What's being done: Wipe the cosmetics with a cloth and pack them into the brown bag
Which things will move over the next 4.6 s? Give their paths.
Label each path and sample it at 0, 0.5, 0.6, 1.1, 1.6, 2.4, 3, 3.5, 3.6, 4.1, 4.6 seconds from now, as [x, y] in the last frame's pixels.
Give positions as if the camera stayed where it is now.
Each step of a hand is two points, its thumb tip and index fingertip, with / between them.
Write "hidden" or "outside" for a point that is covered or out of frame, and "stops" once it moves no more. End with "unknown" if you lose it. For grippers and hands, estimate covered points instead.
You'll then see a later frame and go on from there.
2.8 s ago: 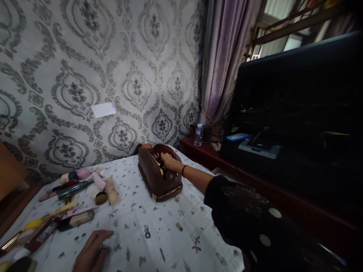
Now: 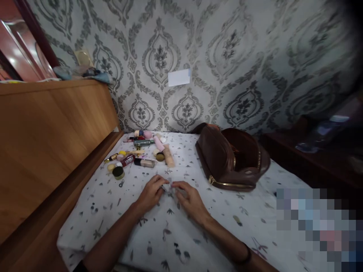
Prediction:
white wiping cloth: [167, 187] [153, 177] [151, 175] [141, 168] [155, 185] [153, 188] [150, 187] [150, 185] [151, 184] stops
beige foundation bottle with black cap: [145, 162] [145, 162] [145, 162] [148, 171] [165, 192] [165, 192] [164, 191] [163, 191] [163, 191] [166, 190] [166, 188]
left hand: [160, 190]/[172, 185] [137, 159]/[145, 154] [137, 162]/[144, 157] [143, 175]/[143, 163] [157, 193]/[159, 181] [151, 190]/[156, 188] [149, 192]/[153, 189] [150, 188]/[153, 183] [150, 187]/[155, 183] [153, 190]/[158, 186] [151, 185]/[156, 180]
right hand: [177, 191]/[171, 188] [175, 193]/[169, 192] [175, 193]/[169, 191] [174, 193]/[168, 192] [168, 199]/[166, 185] [169, 197]/[168, 190] [168, 197]/[167, 190] [172, 191]/[167, 186] [172, 190]/[167, 187] [170, 196]/[166, 187] [172, 195]/[167, 185]

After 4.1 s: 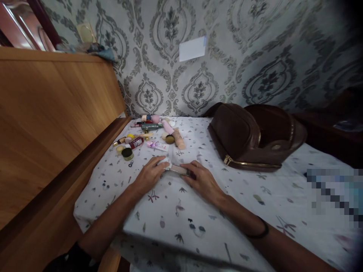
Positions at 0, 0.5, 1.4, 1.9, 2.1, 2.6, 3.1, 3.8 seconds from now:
white wiping cloth: [166, 162] [164, 161] [169, 164] [164, 161] [163, 161] [160, 157] [158, 159] [160, 160]
left hand: [164, 168]/[170, 165] [162, 163]/[167, 159] [167, 167]/[173, 163] [163, 163]/[167, 158] [163, 162]/[166, 157] [162, 160]/[163, 155] [164, 159]/[159, 156] [163, 158]/[162, 153]
right hand: [183, 175]/[178, 166] [184, 173]/[179, 164] [184, 175]/[181, 163] [185, 172]/[183, 161] [185, 169]/[182, 164] [188, 167]/[185, 171] [184, 170]/[178, 170] [176, 185]/[173, 181]

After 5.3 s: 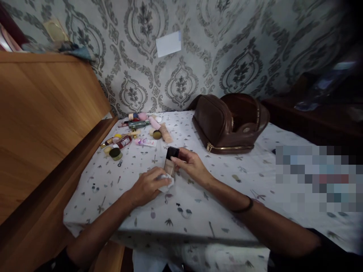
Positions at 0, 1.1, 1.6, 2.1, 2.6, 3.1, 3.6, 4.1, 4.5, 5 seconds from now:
white wiping cloth: [167, 183] [164, 183] [160, 163] [174, 184] [167, 157] [165, 164] [165, 169] [170, 166] [177, 157] [176, 163]
beige foundation bottle with black cap: [170, 162] [174, 166] [176, 167] [180, 164] [176, 170] [178, 162] [181, 149] [186, 146] [198, 145] [254, 88]
left hand: [161, 181]/[171, 183] [163, 182]/[172, 186] [165, 164]/[167, 160] [170, 183]/[182, 184] [162, 158]/[177, 159] [165, 165]/[173, 162] [168, 167]/[166, 162] [175, 162]/[171, 152] [180, 155]/[185, 149] [179, 164]/[184, 159]
right hand: [171, 158]/[171, 156] [171, 167]/[168, 149] [174, 169]/[172, 156] [176, 169]/[171, 159] [171, 177]/[169, 170] [176, 161]/[173, 153] [184, 146]/[188, 146] [188, 145]/[189, 142] [189, 144]/[192, 141] [242, 96]/[253, 86]

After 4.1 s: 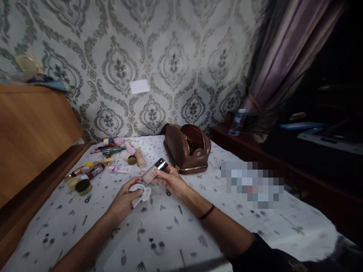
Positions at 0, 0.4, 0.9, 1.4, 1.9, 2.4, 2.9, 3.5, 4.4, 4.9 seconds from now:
white wiping cloth: [141, 193] [148, 182] [148, 189] [150, 194] [150, 196] [151, 195] [151, 193] [151, 192] stops
beige foundation bottle with black cap: [154, 172] [163, 170] [195, 125] [192, 136] hidden hidden hidden hidden hidden hidden
left hand: [145, 188]/[142, 177] [150, 180]/[154, 174] [150, 189]/[155, 183] [151, 195]/[157, 187] [150, 196]/[157, 188] [150, 196]/[158, 187] [152, 194]/[159, 187] [150, 195]/[160, 186] [150, 196]/[160, 187] [150, 196]/[158, 185]
right hand: [155, 170]/[157, 166] [155, 170]/[159, 166] [190, 130]/[195, 124] [192, 142]/[189, 133] [199, 143]/[194, 138] [199, 140]/[194, 139] [194, 140]/[195, 141] [203, 156]/[204, 161] [196, 144]/[188, 144] [195, 139]/[187, 141]

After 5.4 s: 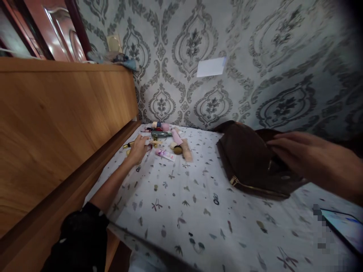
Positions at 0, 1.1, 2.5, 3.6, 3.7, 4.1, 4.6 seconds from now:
white wiping cloth: [146, 141] [176, 172] [176, 174] [192, 190] [187, 187] [179, 178] [190, 184]
dark red bottle with white cap: [146, 148] [192, 189] [188, 187] [196, 188] [194, 187] [192, 185] [197, 186]
left hand: [148, 147]/[151, 141] [184, 168]/[181, 168] [177, 172]/[177, 176] [191, 193]/[195, 192] [188, 190]/[192, 188] [182, 180]/[186, 176] [187, 185]/[197, 179]

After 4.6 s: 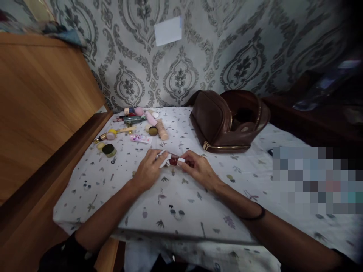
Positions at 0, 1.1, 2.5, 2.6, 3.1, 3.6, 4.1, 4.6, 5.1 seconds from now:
white wiping cloth: [164, 159] [159, 157] [156, 155] [156, 155] [170, 156] [158, 163] [170, 163] [166, 164] [154, 166]
dark red bottle with white cap: [173, 160] [172, 157] [170, 158] [170, 157] [171, 158] [171, 159] [174, 166] [169, 169] [166, 170]
left hand: [162, 161]/[170, 153] [159, 158]/[165, 150] [156, 156]/[162, 151] [157, 157]/[163, 151] [170, 159]/[177, 151] [158, 164]/[166, 155] [167, 165]/[175, 155] [167, 164]/[172, 154] [157, 171]/[157, 167]
right hand: [178, 161]/[181, 163] [179, 159]/[181, 158] [180, 160]/[180, 154] [180, 159]/[181, 154] [175, 155]/[175, 149] [179, 157]/[179, 153] [177, 162]/[176, 157] [177, 165]/[175, 156] [177, 168]/[173, 158]

